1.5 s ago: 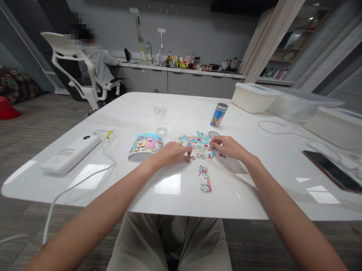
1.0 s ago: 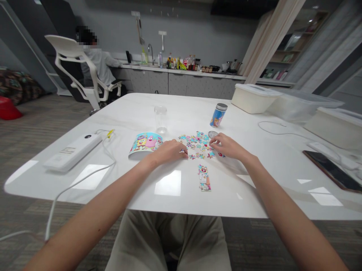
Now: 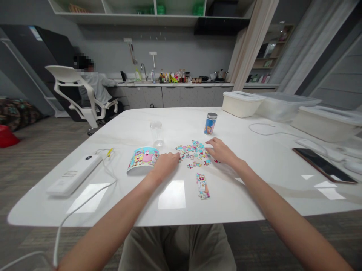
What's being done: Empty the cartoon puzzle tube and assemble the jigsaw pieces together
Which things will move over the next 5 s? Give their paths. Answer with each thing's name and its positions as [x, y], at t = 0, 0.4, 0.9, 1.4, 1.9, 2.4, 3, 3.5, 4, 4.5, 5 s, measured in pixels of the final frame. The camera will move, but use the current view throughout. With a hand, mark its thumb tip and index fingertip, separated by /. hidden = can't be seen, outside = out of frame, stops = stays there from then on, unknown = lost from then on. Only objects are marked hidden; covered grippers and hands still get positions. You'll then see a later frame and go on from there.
blue and pink jigsaw piece: hidden hidden hidden hidden hidden hidden hidden hidden hidden [200, 150] [194, 145]
left hand: [177, 158]/[176, 160] [184, 159]/[181, 158] [181, 156]/[177, 154] [181, 157]/[178, 159] [182, 158]/[180, 160] [180, 158]/[179, 159] [179, 157]/[178, 159] [173, 153]/[173, 156] [178, 147]/[178, 150] [185, 153]/[182, 153] [197, 143]/[194, 150]
right hand: [206, 148]/[205, 143] [191, 159]/[189, 149] [194, 156]/[188, 151] [196, 154]/[191, 152] [204, 151]/[198, 153] [211, 147]/[206, 151] [193, 153]/[189, 153] [196, 150]/[195, 152] [200, 142]/[199, 145] [204, 149]/[199, 151] [195, 143]/[194, 147]

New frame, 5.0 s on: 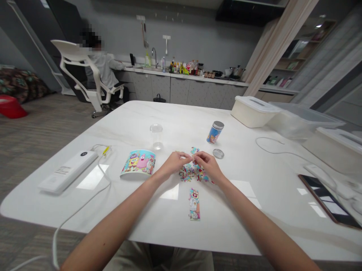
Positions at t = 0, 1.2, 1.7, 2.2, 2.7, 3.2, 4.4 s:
blue and pink jigsaw piece: [193, 158] [196, 165] [197, 171] [196, 186] stops
left hand: [197, 158]/[192, 162] [196, 162]/[193, 165] [193, 191]/[190, 189] [186, 202]/[195, 201] [186, 201]/[194, 202] [186, 203]/[192, 202] [191, 189]/[193, 183]
right hand: [195, 156]/[193, 158] [195, 159]/[194, 161] [196, 171]/[196, 170] [197, 185]/[196, 186] [198, 186]/[195, 187] [198, 185]/[195, 187] [199, 174]/[198, 178]

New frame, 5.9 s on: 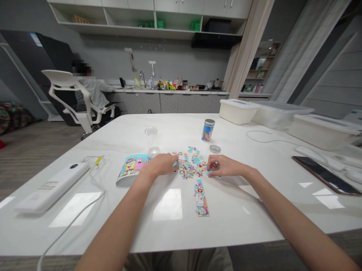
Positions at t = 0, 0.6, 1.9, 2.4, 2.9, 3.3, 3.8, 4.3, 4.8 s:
light blue jigsaw piece: [208, 173] [198, 174] [199, 182] stops
left hand: [176, 166]/[175, 163] [197, 173]/[196, 175] [195, 178]/[193, 183] [196, 179]/[194, 182] [196, 180]/[195, 183] [195, 181]/[195, 184] [197, 179]/[196, 179] [197, 186]/[196, 184] [179, 166]/[178, 167]
right hand: [209, 176]/[210, 172] [199, 175]/[200, 173] [203, 190]/[207, 188] [204, 191]/[207, 188] [203, 192]/[207, 189] [204, 192]/[207, 188] [206, 163]/[207, 166] [208, 163]/[207, 165] [206, 166]/[204, 168]

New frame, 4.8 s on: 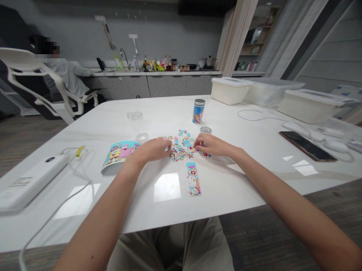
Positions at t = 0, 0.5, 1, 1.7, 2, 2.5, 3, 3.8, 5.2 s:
magenta jigsaw piece: hidden hidden hidden [186, 136] [179, 144] [179, 146] [177, 149] [165, 154] [165, 168]
left hand: [169, 150]/[169, 151] [166, 151]/[167, 151] [166, 151]/[168, 152] [164, 152]/[164, 153] [171, 147]/[170, 144] [178, 149]/[180, 146] [179, 151]/[176, 153] [166, 153]/[164, 157] [173, 156]/[153, 154]
right hand: [196, 147]/[195, 149] [195, 151]/[191, 151] [196, 148]/[193, 151] [187, 138]/[186, 138] [180, 147]/[181, 146] [178, 149]/[179, 144] [178, 151]/[178, 147] [190, 134]/[192, 129] [202, 135]/[202, 136]

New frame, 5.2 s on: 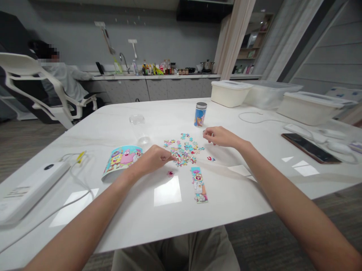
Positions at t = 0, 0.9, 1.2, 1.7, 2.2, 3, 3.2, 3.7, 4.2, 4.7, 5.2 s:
red patterned jigsaw piece: [211, 159] [197, 151] [195, 150] [188, 153] [187, 159] [187, 162] [185, 161] [194, 146] hidden hidden hidden
left hand: [177, 161]/[157, 159] [178, 172]/[162, 171] [177, 171]/[161, 170] [182, 160]/[184, 152] [181, 163]/[182, 159] [181, 166]/[180, 161] [181, 164]/[177, 156] [168, 159]/[165, 161] [171, 161]/[167, 164] [161, 153]/[159, 154] [166, 157]/[166, 156]
right hand: [205, 139]/[206, 140] [199, 153]/[198, 152] [197, 149]/[197, 152] [188, 155]/[190, 161] [186, 156]/[189, 163] [187, 166]/[188, 166] [187, 161]/[188, 163] [197, 144]/[195, 147] [199, 151]/[199, 152] [199, 147]/[196, 147] [188, 153]/[186, 152]

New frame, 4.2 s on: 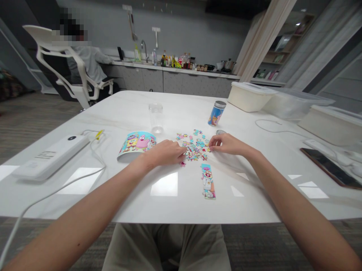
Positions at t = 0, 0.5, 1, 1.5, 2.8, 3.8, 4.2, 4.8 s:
dark blue multicolored jigsaw piece: hidden hidden [199, 146] [194, 149] [187, 154] [195, 149] stops
left hand: [182, 154]/[178, 156] [174, 144]/[170, 145] [178, 149]/[177, 148] [190, 149]/[190, 150] [184, 158]/[183, 156] [186, 151]/[186, 148] [185, 162]/[183, 157] [185, 154]/[182, 153]
right hand: [211, 149]/[210, 150] [211, 145]/[208, 145] [200, 149]/[197, 148] [196, 147]/[197, 148] [191, 154]/[190, 155] [195, 149]/[195, 148] stops

